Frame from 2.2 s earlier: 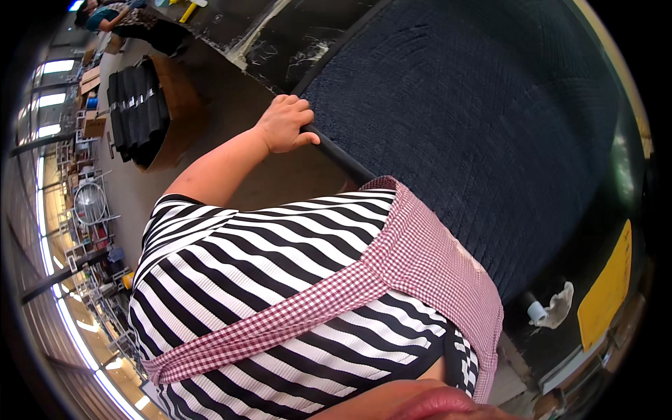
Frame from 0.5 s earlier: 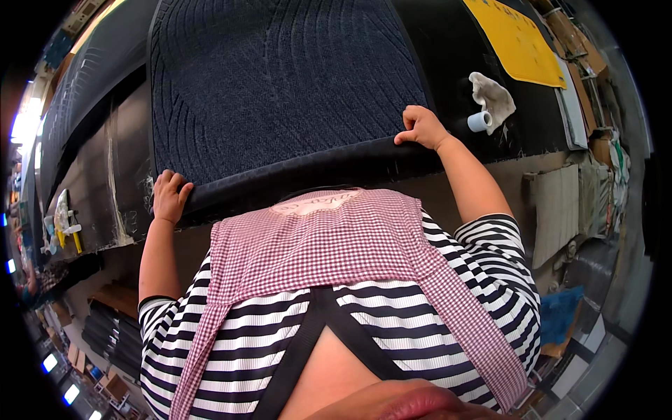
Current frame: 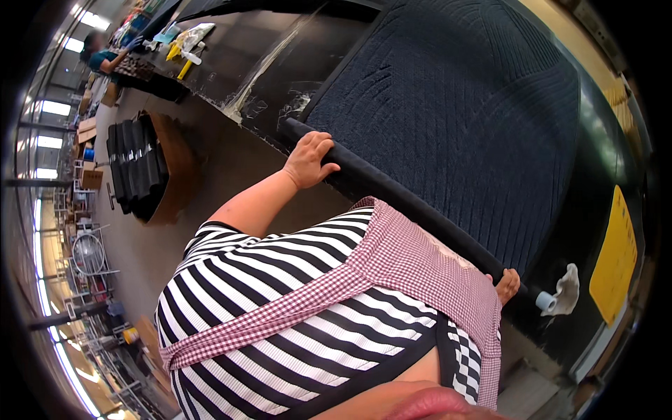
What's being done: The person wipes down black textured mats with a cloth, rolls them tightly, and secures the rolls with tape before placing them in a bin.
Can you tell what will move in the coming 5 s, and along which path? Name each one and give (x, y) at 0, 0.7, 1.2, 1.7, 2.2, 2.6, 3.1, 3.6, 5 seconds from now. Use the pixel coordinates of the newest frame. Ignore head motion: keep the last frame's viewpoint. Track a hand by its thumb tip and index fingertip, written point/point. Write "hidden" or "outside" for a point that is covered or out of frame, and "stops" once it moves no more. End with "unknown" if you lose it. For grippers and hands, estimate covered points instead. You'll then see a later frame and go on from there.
dark textured mat: (446, 142) (461, 111) (465, 98) (464, 95) (502, 83) (508, 87) (502, 81) (474, 167) (486, 149)
white cloth: (566, 291) (566, 291) (566, 291) (566, 291) (566, 291) (566, 291) (566, 291) (566, 291) (581, 195)
left hand: (340, 165)/(332, 147) (379, 106)/(369, 104) (385, 110)/(378, 99) (405, 77)/(393, 77) (425, 67)/(417, 57) (430, 55)/(418, 49) (401, 84)/(415, 63) (340, 168)/(369, 140) (428, 225)/(443, 202)
right hand: (487, 274)/(506, 270) (524, 231)/(528, 240) (527, 212)/(533, 212) (511, 206)/(539, 197) (536, 149)/(549, 156) (517, 166)/(546, 153) (523, 171)/(539, 157) (474, 263)/(498, 243) (570, 167)/(570, 169)

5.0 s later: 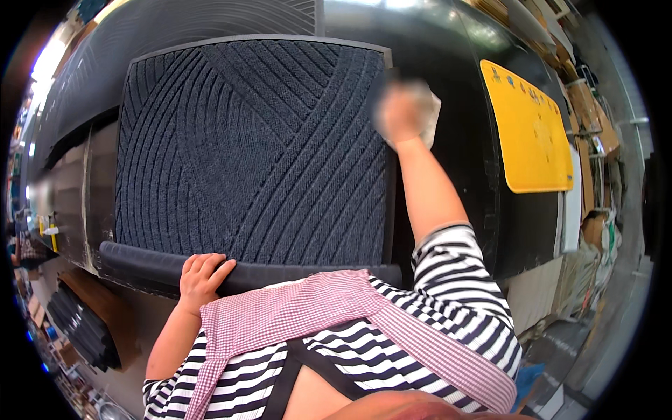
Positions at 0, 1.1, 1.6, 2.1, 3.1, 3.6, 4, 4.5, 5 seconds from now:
dark textured mat: (252, 168) (254, 188) (231, 178) (193, 163) (180, 174) (191, 158) (198, 161) (198, 175) (199, 138)
white cloth: (422, 115) (416, 221) (417, 133) (321, 32) (284, 33) (251, 34) (186, 29) (182, 39) (159, 167)
left hand: (236, 288)/(232, 261) (239, 286)/(232, 256) (240, 284)/(236, 258) (237, 278)/(243, 260) (239, 272)/(246, 251) (261, 274)/(282, 255) (254, 299)/(280, 287) (254, 298)/(280, 288) (250, 288)/(276, 276)
right hand: (388, 94)/(392, 95) (393, 229)/(396, 225) (391, 124)/(394, 120) (279, 28)/(291, 27) (266, 41)/(264, 43) (208, 35)/(216, 32) (165, 47)/(166, 47) (151, 53)/(154, 52) (124, 205)/(118, 206)

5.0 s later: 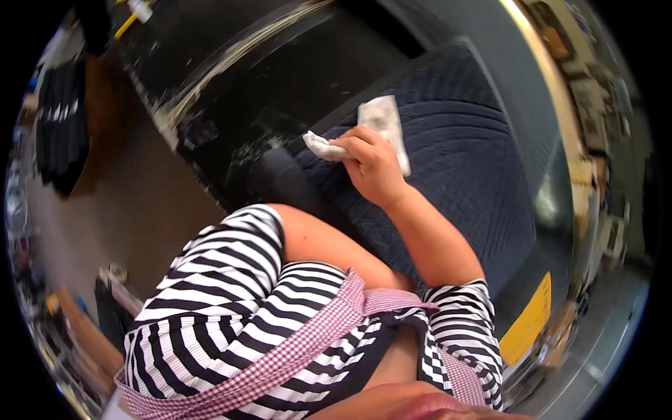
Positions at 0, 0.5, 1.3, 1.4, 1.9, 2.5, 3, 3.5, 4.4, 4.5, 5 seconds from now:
dark textured mat: (441, 173) (448, 233) (465, 249) (468, 245) (481, 214) (485, 186) (408, 282) (397, 285) (394, 288) (389, 285) (396, 270)
white cloth: (373, 131) (528, 321) (492, 350) stops
left hand: (393, 323)/(411, 324) (372, 308)/(414, 307) (405, 289)/(433, 279) (420, 276)/(440, 258) (482, 209)/(481, 194) (460, 195)/(488, 179) (376, 302)/(403, 273) (285, 147)/(266, 122) (280, 137)/(264, 136) (288, 141)/(268, 140) (322, 107)/(301, 99)
right hand: (352, 151)/(345, 143) (543, 336)/(544, 336) (437, 296)/(442, 287) (454, 280)/(457, 276) (450, 252)/(486, 230) (478, 233)/(508, 213) (396, 329)/(425, 306) (455, 350)/(458, 342) (450, 364)/(453, 348) (451, 363)/(452, 348) (464, 337)/(466, 332)

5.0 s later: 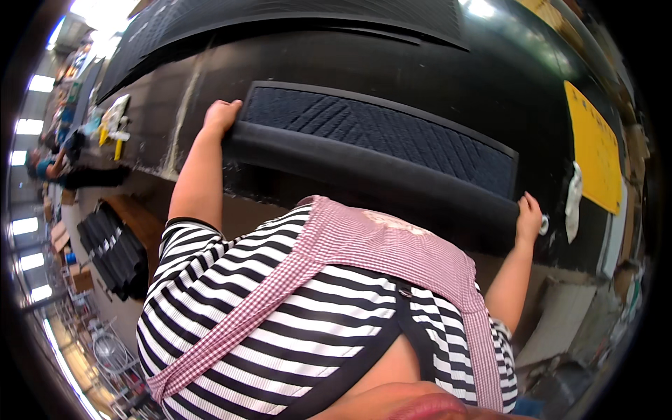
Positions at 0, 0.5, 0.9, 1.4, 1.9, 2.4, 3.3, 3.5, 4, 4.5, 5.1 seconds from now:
dark textured mat: (378, 163) (398, 149) (416, 158) (408, 154) (376, 142) (376, 142) (376, 158) (369, 150) (382, 121) (390, 68) (398, 50)
roll of clear tape: (543, 224) (543, 224) (534, 221) (546, 184) (389, 111) (385, 141) (381, 206) (376, 175) (401, 85) (388, 87) (410, 18)
left hand: (240, 100)/(231, 106) (360, 158)/(376, 124) (370, 176)/(390, 135) (372, 173)/(389, 132) (374, 122)/(374, 106) (369, 130)/(380, 124) (378, 145)/(378, 138) (364, 129)/(366, 126) (355, 156)/(373, 110) (372, 65)/(379, 55) (377, 64)/(393, 29)
right hand: (524, 198)/(525, 193) (521, 164)/(523, 167) (544, 217)/(543, 224) (554, 180)/(547, 172) (390, 124)/(405, 95) (381, 132)/(386, 109) (366, 201)/(425, 139) (374, 164)/(410, 112) (400, 81)/(395, 79) (390, 83)/(388, 63) (412, 22)/(407, 21)

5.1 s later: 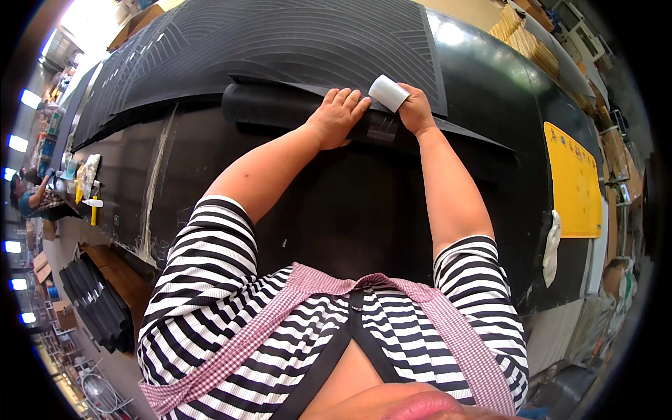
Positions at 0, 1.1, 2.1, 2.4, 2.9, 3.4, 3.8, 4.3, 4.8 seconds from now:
dark textured mat: (373, 124) (353, 236) (366, 156) (363, 130) (356, 182) (351, 188) (349, 148) (365, 108) (364, 109)
roll of clear tape: (388, 93) (400, 200) (382, 116) (385, 152) (357, 249) (355, 240) (368, 148) (357, 143) (388, 228)
left hand: (350, 142)/(369, 101) (325, 237)/(341, 223) (346, 183)/(358, 153) (344, 154)/(358, 108) (327, 198)/(343, 165) (320, 160)/(326, 136) (339, 182)/(348, 146) (340, 131)/(371, 88) (343, 124)/(370, 78)
right hand: (389, 93)/(384, 91) (395, 203)/(385, 198) (380, 116)/(375, 110) (381, 143)/(374, 133) (354, 244)/(353, 223) (355, 232)/(356, 212) (365, 150)/(364, 136) (361, 137)/(357, 123) (393, 217)/(380, 214)

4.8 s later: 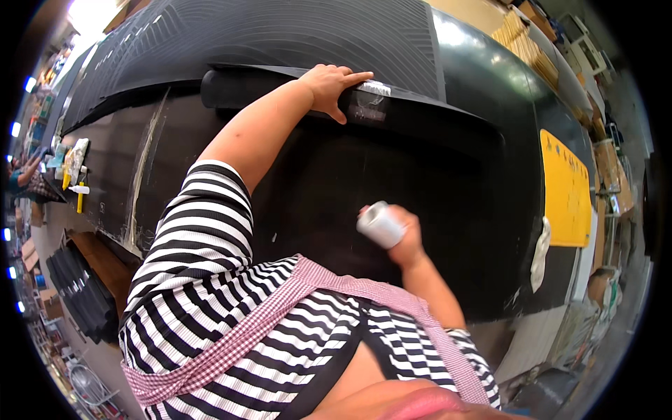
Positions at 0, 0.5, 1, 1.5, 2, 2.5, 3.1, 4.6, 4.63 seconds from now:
dark textured mat: (362, 103) (369, 166) (437, 186) (444, 188) (91, 270) (104, 385) (75, 358) (75, 250) (75, 250)
roll of clear tape: (381, 225) (427, 272) (414, 300) (435, 307) (452, 223) hidden hidden hidden hidden
left hand: (340, 116)/(371, 72) (360, 196)/(350, 150) (452, 196)/(424, 178) (462, 207)/(441, 170) (99, 374)/(79, 317) (110, 403)/(104, 395) (79, 358)/(78, 366) (85, 262)/(79, 267) (85, 262)/(78, 268)
right hand: (387, 214)/(373, 210) (421, 259)/(409, 251) (413, 293)/(408, 272) (411, 307)/(422, 281) (439, 230)/(432, 227) (399, 204)/(412, 205) (107, 201)/(99, 194) (99, 212)/(88, 197) (98, 213)/(88, 198)

